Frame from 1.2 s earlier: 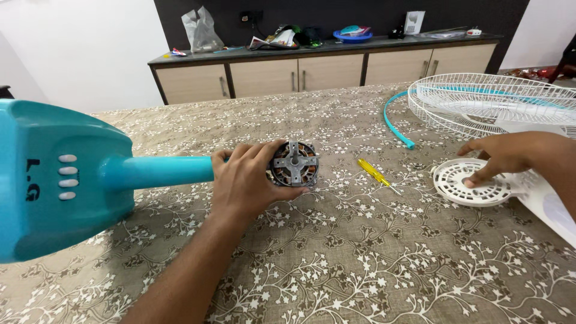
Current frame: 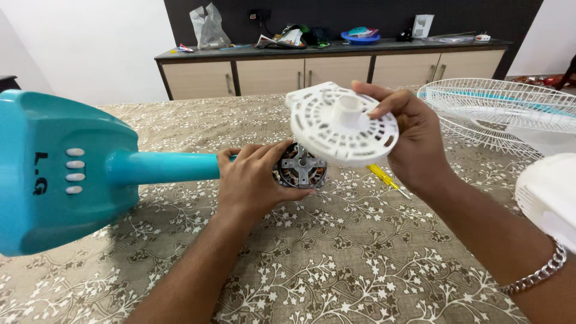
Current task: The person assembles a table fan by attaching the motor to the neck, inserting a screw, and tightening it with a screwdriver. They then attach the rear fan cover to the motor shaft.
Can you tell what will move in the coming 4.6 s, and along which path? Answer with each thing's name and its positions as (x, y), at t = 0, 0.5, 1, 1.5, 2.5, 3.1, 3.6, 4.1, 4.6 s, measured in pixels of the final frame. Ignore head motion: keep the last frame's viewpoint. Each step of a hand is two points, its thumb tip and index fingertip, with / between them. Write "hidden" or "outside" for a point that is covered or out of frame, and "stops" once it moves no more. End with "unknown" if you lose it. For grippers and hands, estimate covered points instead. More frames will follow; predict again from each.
white round slotted motor cover: (345, 124) (318, 154) (305, 161) (304, 154) (309, 162) stops
teal fan stand with motor: (108, 169) (107, 171) (105, 170) (108, 178) (105, 179) (103, 184) stops
left hand: (311, 201)/(288, 147) (309, 200)/(287, 168) (307, 198)/(289, 160) (317, 193)/(297, 161) (317, 198)/(312, 121) (307, 218)/(289, 129) (302, 207)/(300, 139) (301, 207)/(299, 145) (312, 214)/(296, 144)
right hand: (360, 126)/(367, 117) (335, 141)/(333, 129) (332, 157)/(322, 135) (311, 139)/(308, 123) (312, 142)/(309, 128) (311, 154)/(310, 140) stops

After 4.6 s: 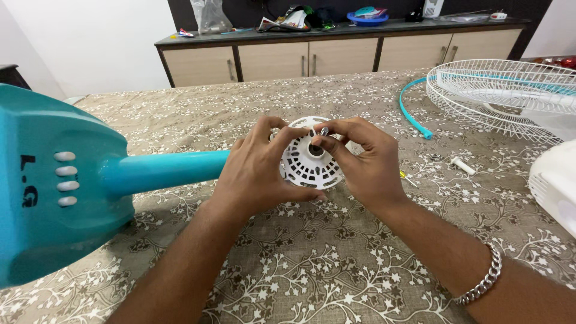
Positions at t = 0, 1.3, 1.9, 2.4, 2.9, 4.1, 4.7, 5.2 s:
left hand: (319, 205)/(302, 133) (323, 168)/(311, 133) (321, 164)/(314, 133) (323, 161)/(315, 134) (325, 161)/(314, 137) (326, 158)/(315, 136) (323, 152)/(313, 138) (320, 148)/(312, 140)

